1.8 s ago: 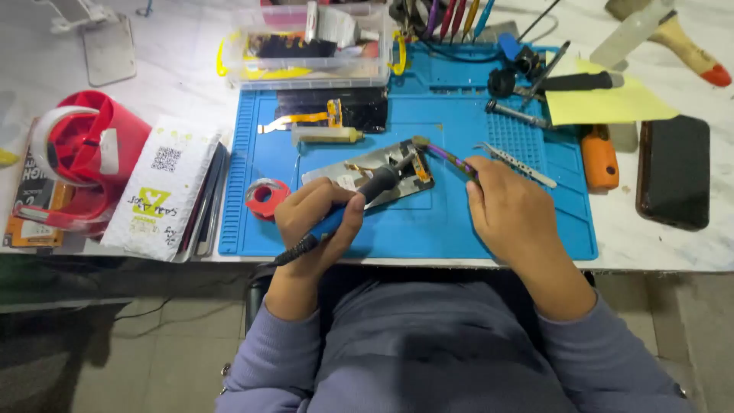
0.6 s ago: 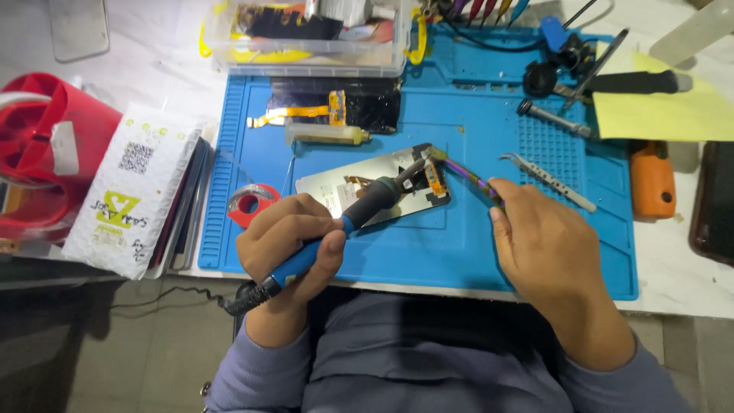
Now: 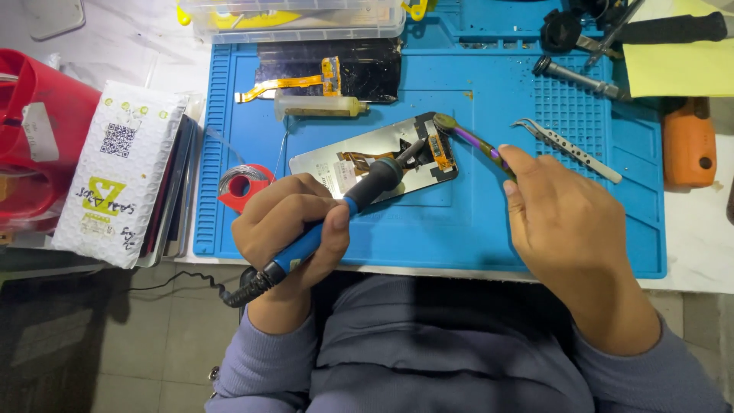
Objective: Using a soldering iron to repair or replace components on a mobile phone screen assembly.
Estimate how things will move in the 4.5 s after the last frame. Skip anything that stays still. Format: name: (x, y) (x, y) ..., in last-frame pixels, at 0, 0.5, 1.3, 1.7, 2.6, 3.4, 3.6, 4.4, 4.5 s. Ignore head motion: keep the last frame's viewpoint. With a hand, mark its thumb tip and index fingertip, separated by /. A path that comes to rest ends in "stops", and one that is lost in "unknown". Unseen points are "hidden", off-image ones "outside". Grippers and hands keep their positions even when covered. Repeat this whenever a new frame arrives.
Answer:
blue soldering iron: (342, 211) (343, 214) (345, 217) (346, 216) (346, 224) (346, 230) (342, 223) (327, 230) (315, 219)
iridescent metal pry tool: (494, 154) (494, 153) (495, 155) (494, 154) (491, 156) (492, 154) (493, 149) (493, 160) (480, 170)
left hand: (343, 204)/(331, 221) (344, 207)/(324, 231) (347, 210)/(327, 233) (349, 212)/(328, 235) (355, 225)/(333, 240) (352, 225)/(327, 246) (346, 223)/(327, 248) (324, 218)/(313, 243) (302, 207)/(304, 229)
right hand: (516, 182)/(507, 150) (516, 181)/(507, 151) (516, 181)/(506, 152) (516, 182)/(506, 153) (513, 185)/(504, 153) (513, 181)/(505, 150) (511, 188)/(501, 157) (511, 189)/(504, 158) (507, 193)/(493, 167)

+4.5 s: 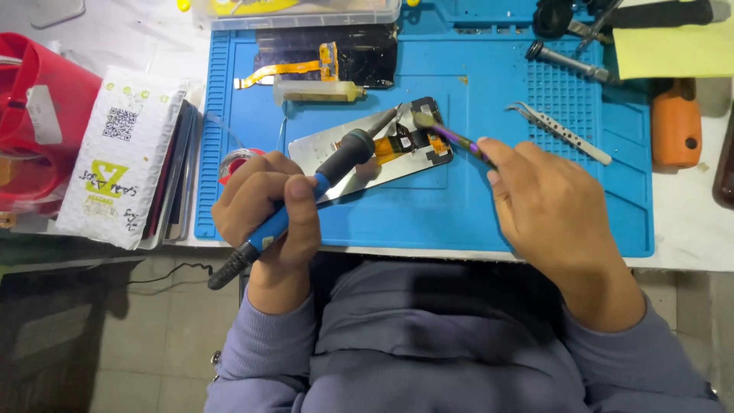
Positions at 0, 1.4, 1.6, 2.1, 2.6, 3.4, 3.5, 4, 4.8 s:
blue soldering iron: (314, 188) (306, 218) (305, 211) (307, 213) (309, 227) (309, 225) (306, 227) (298, 232) (441, 297)
iridescent metal pry tool: (474, 148) (457, 170) (458, 166) (459, 162) (465, 146) (454, 130) (453, 126) (481, 102) (564, 93)
left hand: (301, 174)/(303, 199) (290, 201)/(299, 228) (288, 196)/(297, 225) (291, 194)/(296, 229) (295, 210)/(299, 241) (292, 206)/(295, 239) (293, 204)/(296, 238) (287, 214)/(290, 243) (492, 397)/(406, 363)
right hand: (499, 171)/(486, 145) (494, 200)/(473, 172) (496, 197)/(477, 171) (495, 193)/(475, 164) (498, 185)/(481, 151) (483, 161)/(466, 126) (481, 157)/(467, 127) (498, 136)/(494, 98) (437, 301)/(436, 283)

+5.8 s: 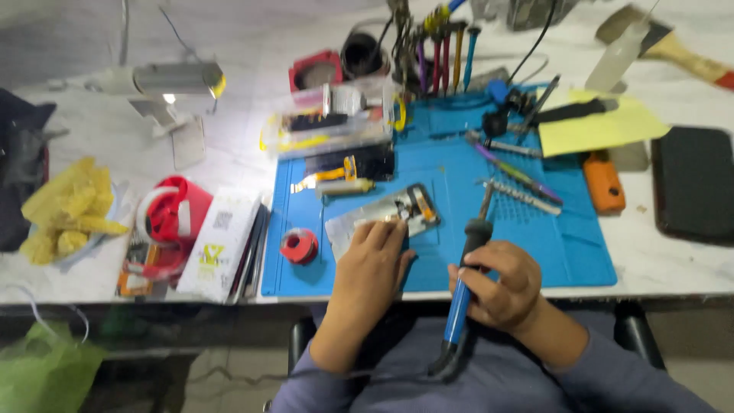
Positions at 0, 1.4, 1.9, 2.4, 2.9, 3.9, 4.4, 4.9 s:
blue soldering iron: (467, 275) (455, 282) (436, 275) (424, 279) (421, 281) (436, 273) (448, 269) (452, 276)
left hand: (413, 250)/(405, 224) (401, 240)/(406, 217) (415, 251)/(402, 213) (401, 238)/(398, 216) (396, 236)/(397, 215) (400, 231)/(406, 209) (414, 222)/(411, 197) (420, 224)/(407, 209)
right hand: (450, 269)/(460, 275) (441, 275)/(446, 280) (431, 264)/(427, 272) (422, 270)/(418, 280) (418, 279)/(414, 286) (429, 266)/(426, 268) (435, 272)/(440, 265) (439, 278)/(448, 274)

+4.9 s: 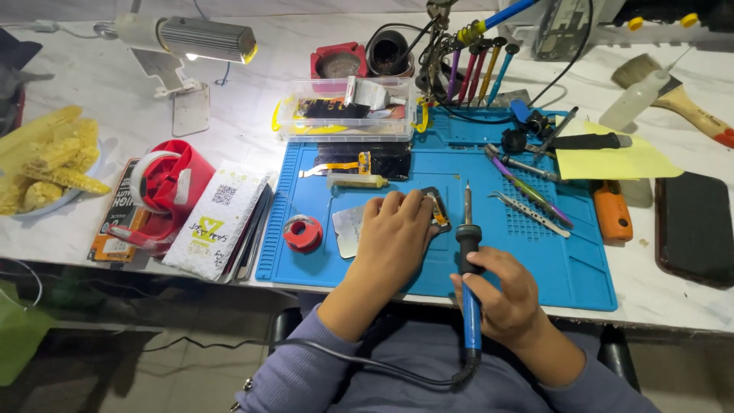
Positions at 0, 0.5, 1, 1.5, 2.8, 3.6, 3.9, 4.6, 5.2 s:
blue soldering iron: (470, 281) (467, 288) (463, 290) (466, 298) (470, 303) (459, 306) stops
silver-backed phone screen assembly: (390, 223) (394, 219) (396, 216) (396, 225) (401, 220) (419, 211) (413, 202) (423, 212) (423, 215)
left hand: (438, 226)/(426, 208) (419, 244)/(419, 213) (398, 243)/(388, 230) (401, 257)/(389, 227) (397, 224)/(371, 202) (399, 219)/(387, 201) (399, 218)/(389, 203) (403, 223)/(393, 207) (404, 224)/(396, 210)
right hand: (455, 282)/(468, 279) (450, 291)/(463, 288) (445, 292)/(460, 290) (450, 299)/(464, 301) (456, 298)/(453, 299) (446, 305)/(440, 308) (448, 305)/(442, 306) stops

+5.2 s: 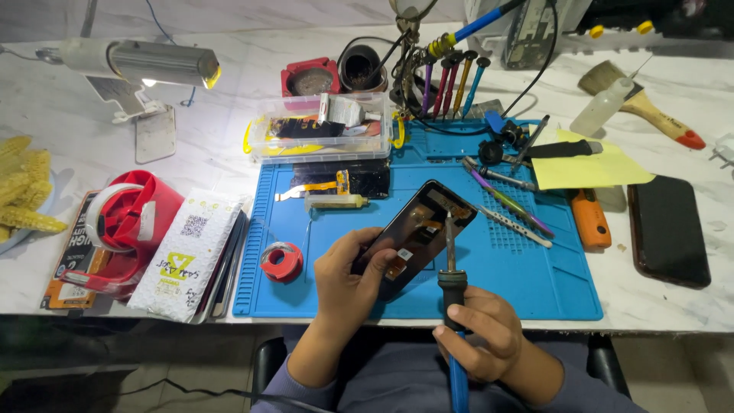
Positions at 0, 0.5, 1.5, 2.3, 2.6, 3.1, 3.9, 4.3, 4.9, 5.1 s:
blue soldering iron: (455, 328) (452, 332) (449, 338) (431, 335) (439, 331) (436, 334) (441, 341) (436, 342) stops
silver-backed phone screen assembly: (412, 239) (398, 237) (380, 222) (395, 227) (407, 236) stops
left hand: (392, 250)/(383, 234) (370, 243)/(367, 234) (362, 247)/(342, 213) (381, 247)/(366, 212) (380, 252)/(378, 217) (382, 257)/(379, 222) (385, 253)/(381, 224) stops
right hand: (443, 330)/(439, 329) (435, 338)/(433, 336) (429, 340)/(431, 337) (423, 326)/(418, 336) (429, 324)/(426, 332) (425, 322)/(425, 333) (430, 333)/(428, 345) (423, 335)/(426, 345) (424, 338)/(426, 351) (420, 336)/(424, 344)

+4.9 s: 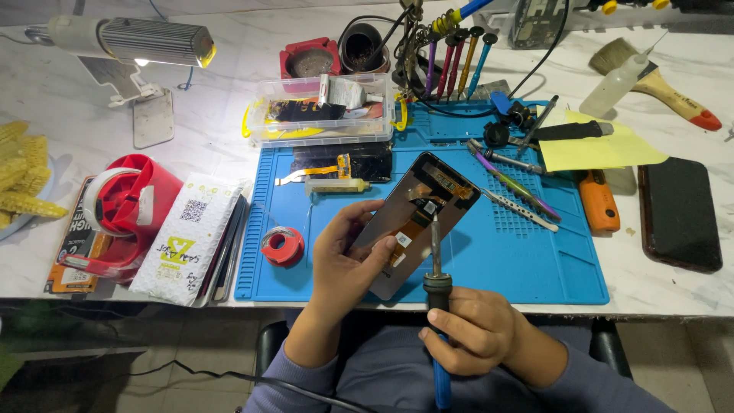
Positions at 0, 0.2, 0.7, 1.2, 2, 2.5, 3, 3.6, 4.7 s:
silver-backed phone screen assembly: (412, 225) (410, 224) (411, 225) (411, 226) (417, 231) (420, 234) (416, 231) (422, 237) (422, 238)
left hand: (392, 239)/(380, 205) (391, 236)/(377, 204) (391, 236)/(380, 205) (391, 236)/(377, 204) (395, 239)/(391, 208) (397, 245)/(394, 212) (397, 238)/(389, 209) (396, 242)/(396, 213) (397, 243)/(396, 212)

